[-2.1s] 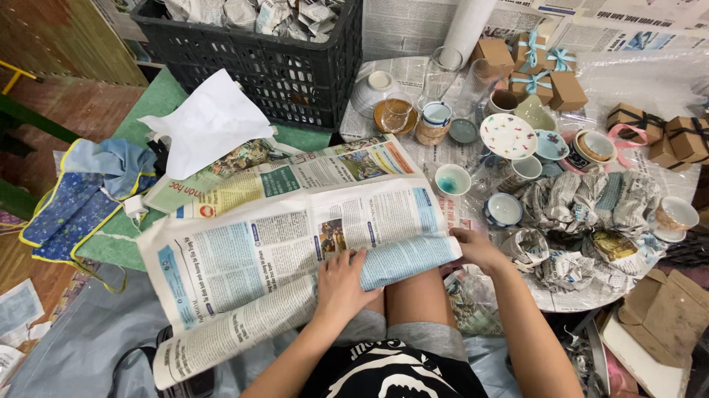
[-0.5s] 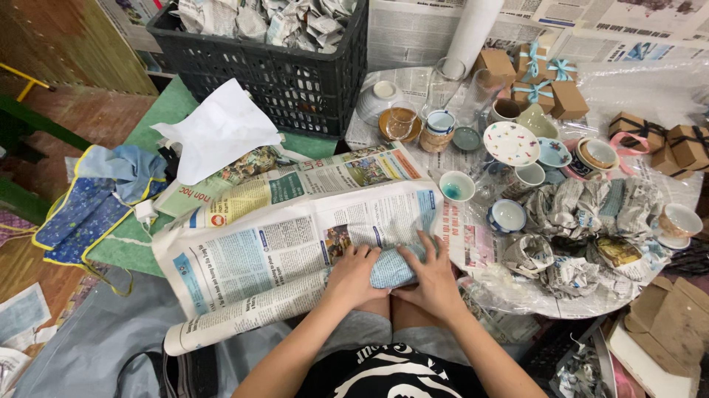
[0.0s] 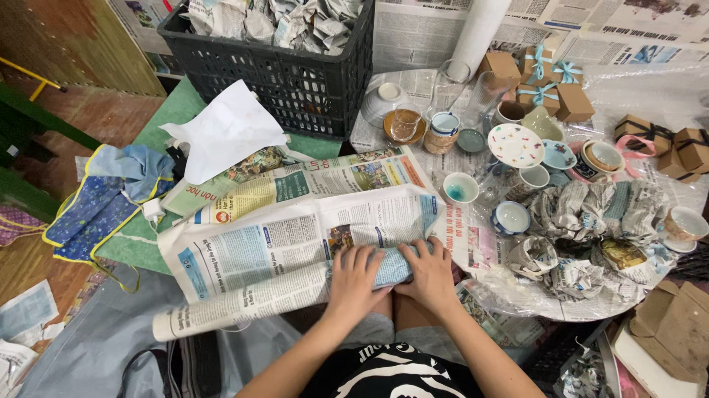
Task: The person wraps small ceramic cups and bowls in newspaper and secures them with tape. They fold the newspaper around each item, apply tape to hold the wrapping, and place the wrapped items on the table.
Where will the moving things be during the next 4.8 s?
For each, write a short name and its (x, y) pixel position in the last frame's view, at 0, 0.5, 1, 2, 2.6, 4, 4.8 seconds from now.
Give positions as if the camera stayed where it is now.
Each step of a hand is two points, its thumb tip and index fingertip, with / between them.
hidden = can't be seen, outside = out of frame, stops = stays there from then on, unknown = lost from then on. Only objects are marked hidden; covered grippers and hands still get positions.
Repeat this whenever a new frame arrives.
newspaper-wrapped bundle: (391, 266) (388, 266) (386, 261) (391, 259) (392, 264) (399, 259) (381, 250)
large printed newspaper sheet: (297, 238) (306, 228) (301, 225) (306, 222) (302, 225) (296, 220) (269, 220)
left hand: (386, 293)/(378, 251) (375, 292)/(376, 247) (382, 286)/(372, 243) (390, 268)/(378, 242) (437, 219)/(441, 213) (396, 210)/(391, 196) (310, 189)/(308, 183)
right hand: (400, 289)/(400, 246) (396, 289)/(395, 244) (394, 283)/(398, 242) (402, 279)/(403, 242) (440, 229)/(448, 223) (449, 230)/(450, 231) (367, 239)/(381, 226)

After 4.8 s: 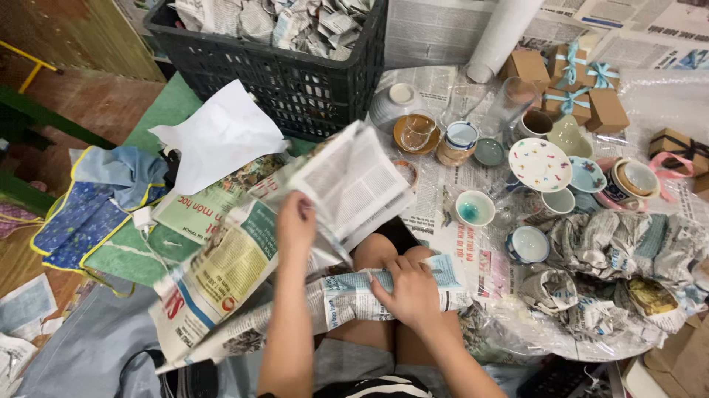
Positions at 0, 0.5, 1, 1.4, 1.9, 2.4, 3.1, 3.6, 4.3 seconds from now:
large printed newspaper sheet: (266, 249) (237, 276) (243, 291) (216, 270) (172, 227) (169, 214) (165, 207) (135, 206) (161, 262)
left hand: (311, 213)/(310, 207) (336, 321)/(340, 255) (312, 280)/(315, 269) (264, 268)/(260, 264) (273, 301)/(273, 264) (265, 223)/(272, 217) (178, 166)/(176, 153) (284, 185)/(273, 163) (319, 277)/(295, 260)
right hand: (373, 279)/(389, 263) (364, 314)/(386, 276) (366, 310)/(395, 280) (367, 303)/(396, 276) (368, 298)/(398, 272) (368, 284)/(401, 263) (370, 288)/(404, 270) (368, 291)/(404, 272) (371, 299)/(406, 271)

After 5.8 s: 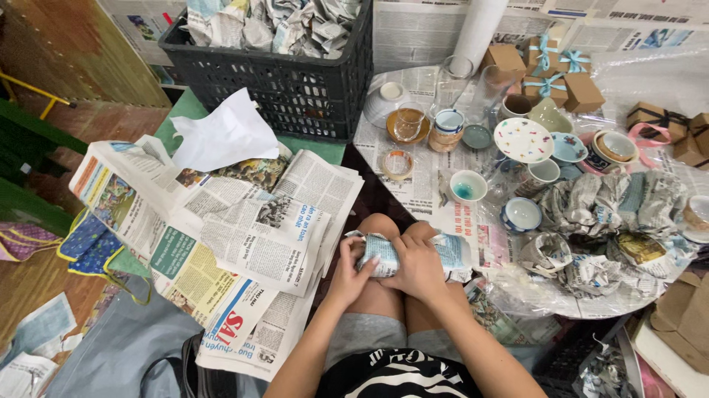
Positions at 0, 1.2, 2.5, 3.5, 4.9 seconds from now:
newspaper-wrapped bundle: (404, 255) (409, 256) (409, 258) (407, 259) (428, 229)
left hand: (373, 258)/(363, 243) (398, 268)/(385, 243) (399, 257)/(385, 220) (402, 252)/(401, 244) (419, 230)/(414, 219)
right hand: (383, 279)/(394, 241) (401, 279)/(406, 226) (467, 231)/(457, 243) (423, 238)/(427, 254) (439, 243)/(445, 220)

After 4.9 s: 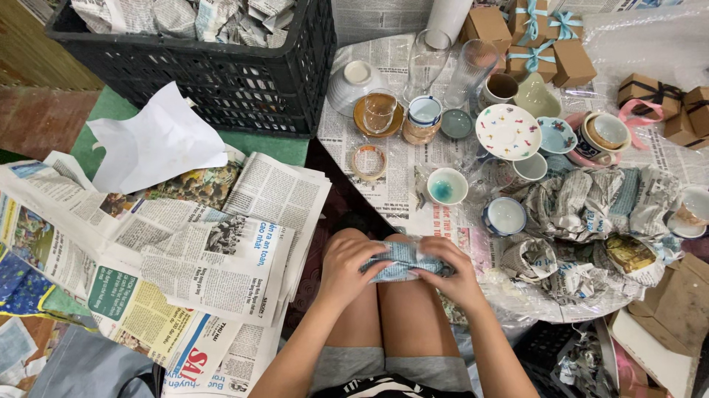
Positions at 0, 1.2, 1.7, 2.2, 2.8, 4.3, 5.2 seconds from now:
roll of masking tape: (369, 161) (369, 161) (369, 161) (369, 161) (369, 161) (369, 161) (401, 170)
left hand: (390, 265)/(385, 251) (388, 256)/(383, 249) (389, 259)/(384, 251) (389, 260)/(384, 252) (390, 259)/(385, 252) (392, 268)/(390, 260) (388, 289)/(389, 279)
right hand: (414, 274)/(420, 248) (435, 286)/(439, 267) (443, 267)/(444, 256) (443, 262)/(442, 258) (442, 255)/(440, 244) (454, 238)/(439, 224) (407, 192)/(405, 184)

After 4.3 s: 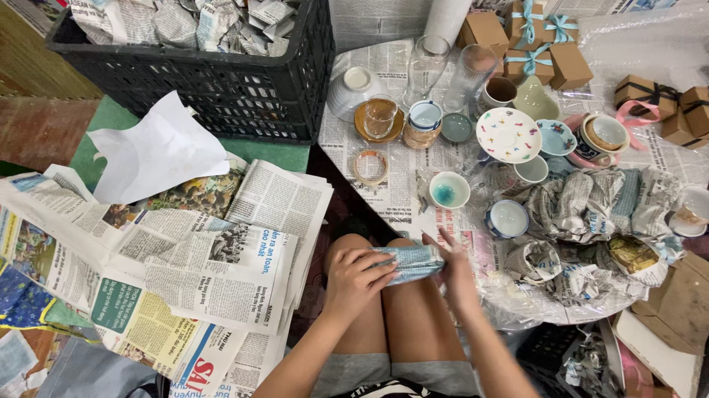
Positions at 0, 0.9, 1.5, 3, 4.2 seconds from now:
newspaper-wrapped bundle: (401, 264) (393, 277) (400, 301) outside outside
roll of masking tape: (370, 166) (401, 177) (464, 263) (463, 394) (453, 391)
left hand: (395, 276)/(393, 268) (392, 297)/(393, 288) (399, 322)/(399, 305) (446, 380)/(459, 336) (443, 358)/(445, 331)
right hand: (457, 245)/(441, 230) (408, 199)/(406, 191) (461, 286)/(464, 272) (450, 386)/(449, 335) (435, 372)/(436, 329)

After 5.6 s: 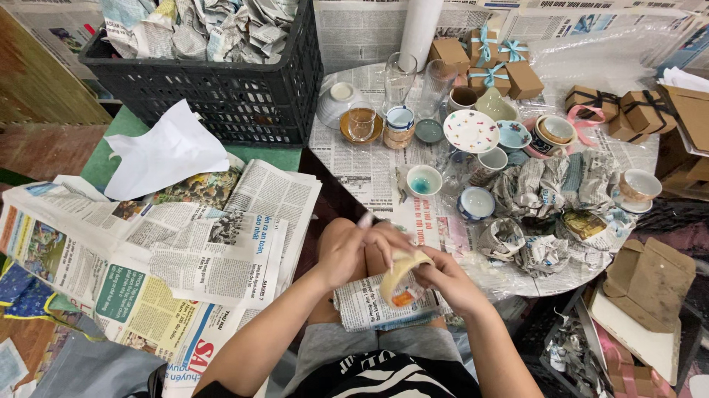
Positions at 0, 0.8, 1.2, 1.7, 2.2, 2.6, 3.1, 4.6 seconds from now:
roll of masking tape: (404, 280) (393, 288) (410, 290) (381, 276) (385, 303) (413, 315) (446, 315) (456, 317)
left hand: (371, 226)/(397, 250) (381, 256)/(385, 248) (385, 255)/(388, 248) (396, 260)/(399, 247) (389, 258)/(392, 242) (378, 245)/(372, 229) (377, 254)/(365, 210) (402, 297)/(407, 272)
right hand: (417, 267)/(407, 266) (397, 274)/(390, 281) (391, 275)/(383, 285) (412, 250)/(404, 229) (392, 285)/(389, 273) (404, 279)/(401, 281) (416, 283)/(412, 286) (425, 301)/(418, 298)

